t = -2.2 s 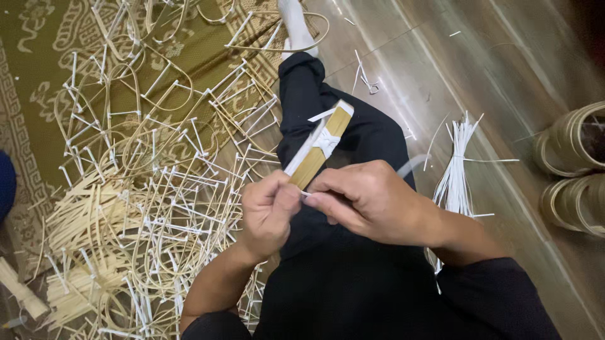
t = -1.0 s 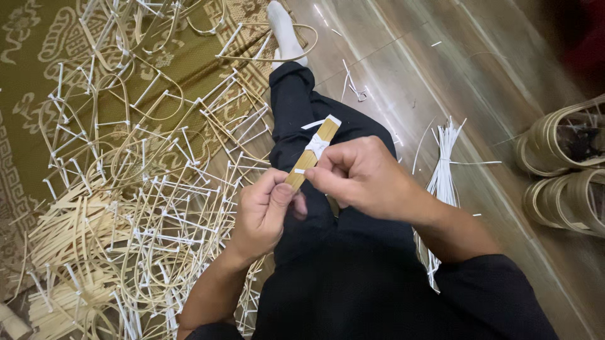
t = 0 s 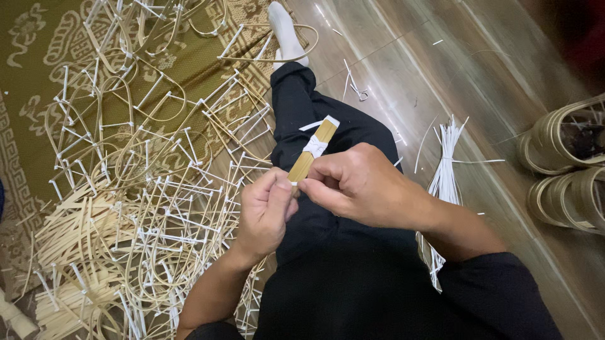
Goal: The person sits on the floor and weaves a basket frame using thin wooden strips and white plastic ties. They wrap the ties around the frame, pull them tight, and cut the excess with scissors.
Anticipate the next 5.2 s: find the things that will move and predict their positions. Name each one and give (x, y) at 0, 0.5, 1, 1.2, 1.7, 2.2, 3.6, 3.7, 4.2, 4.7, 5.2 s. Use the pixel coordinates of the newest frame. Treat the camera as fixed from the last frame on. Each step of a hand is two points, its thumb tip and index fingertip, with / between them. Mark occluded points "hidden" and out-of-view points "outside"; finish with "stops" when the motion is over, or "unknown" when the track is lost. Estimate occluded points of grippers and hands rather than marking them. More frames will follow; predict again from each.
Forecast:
U-shaped bamboo frame with white bindings: (311, 154) (286, 151) (348, 169) (346, 166) (334, 165) (275, 137) (240, 118) (207, 120) (278, 133) (310, 157) (296, 149)
long white plastic binding strip: (296, 184) (271, 168) (292, 164) (288, 159) (280, 149) (281, 164) (287, 151) (306, 151) (332, 179) (277, 173) (247, 163)
left hand: (285, 179)/(295, 192) (238, 166)/(250, 184) (303, 186)/(314, 208) (300, 185)/(312, 207) (292, 170)/(308, 180) (305, 175)/(307, 180) (215, 120)/(221, 133) (173, 116)/(182, 128) (277, 164)/(278, 172) (278, 197)/(285, 205) (267, 185)/(280, 186)
right hand: (304, 187)/(312, 189) (295, 165)/(292, 167) (279, 146)/(273, 150) (280, 144)/(276, 147) (269, 140)/(261, 132) (290, 178)/(284, 153) (306, 194)/(308, 185) (349, 185)/(346, 178) (328, 169)/(325, 147) (275, 163)/(267, 166) (257, 155)/(247, 143)

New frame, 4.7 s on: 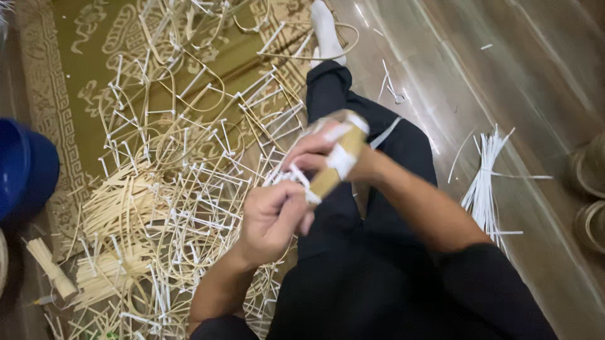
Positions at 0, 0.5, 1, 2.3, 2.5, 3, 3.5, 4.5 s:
U-shaped bamboo frame with white bindings: (331, 159) (317, 150) (268, 133) (234, 131) (213, 130) (336, 155) (318, 150) (312, 132)
long white plastic binding strip: (298, 173) (269, 162) (358, 118) (325, 155) (382, 119) (393, 145) (384, 144) (254, 166)
left hand: (297, 196)/(304, 204) (287, 184)/(300, 185) (318, 178)/(317, 177) (214, 141)/(223, 152) (201, 144)/(208, 161) (309, 188)/(306, 192) (298, 172)/(304, 181) (281, 157)/(290, 153)
right hand: (296, 163)/(289, 165) (279, 154)/(271, 142) (295, 166)/(284, 130) (368, 151)/(372, 124) (429, 130)/(449, 123) (318, 202)/(316, 194) (315, 158)/(314, 169) (294, 179)/(291, 170)

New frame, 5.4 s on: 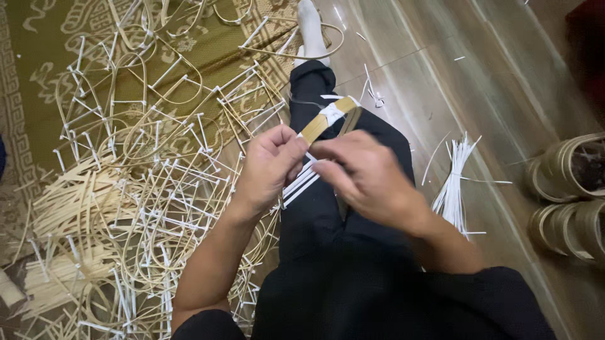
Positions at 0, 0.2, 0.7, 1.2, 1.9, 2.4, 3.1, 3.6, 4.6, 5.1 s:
U-shaped bamboo frame with white bindings: (323, 137) (321, 136) (332, 142) (337, 135) (299, 131) (306, 139) (237, 138) (261, 220) (277, 240) (272, 237)
long white plastic binding strip: (311, 158) (312, 162) (285, 143) (296, 142) (289, 152) (284, 147) (316, 194) (284, 192) (294, 204) (255, 194)
left hand: (303, 140)/(301, 150) (301, 149)/(296, 151) (300, 162)/(311, 170) (305, 160)/(318, 162) (256, 128)/(265, 138) (262, 128)/(272, 135) (156, 106)/(164, 110) (255, 165)/(262, 168) (317, 173)/(316, 165) (98, 238)/(107, 231)
right hand: (323, 166)/(321, 153) (320, 164)/(317, 167) (278, 128)/(278, 124) (330, 170)/(331, 134) (313, 172)/(312, 143) (307, 155)/(308, 158) (348, 204)/(339, 188) (344, 154)/(340, 141) (319, 165)/(311, 158) (317, 162)/(308, 151)

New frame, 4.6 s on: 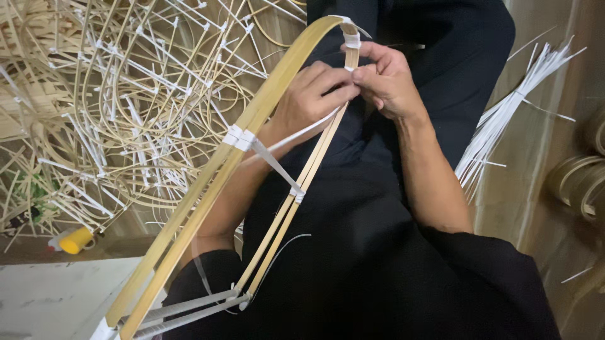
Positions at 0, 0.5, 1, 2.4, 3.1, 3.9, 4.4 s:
long white plastic binding strip: (298, 134) (249, 75) (296, 102) (260, 83) (310, 69) (345, 81) (338, 106)
left hand: (348, 94)/(352, 81) outside/(12, 91) outside (337, 92)/(332, 89) (335, 95)/(333, 85) (347, 66)/(339, 56) (341, 56)/(337, 54)
right hand: (355, 71)/(346, 52) (353, 65)/(345, 37) (348, 70)/(339, 45) (354, 72)/(345, 49) (355, 72)/(345, 46) stops

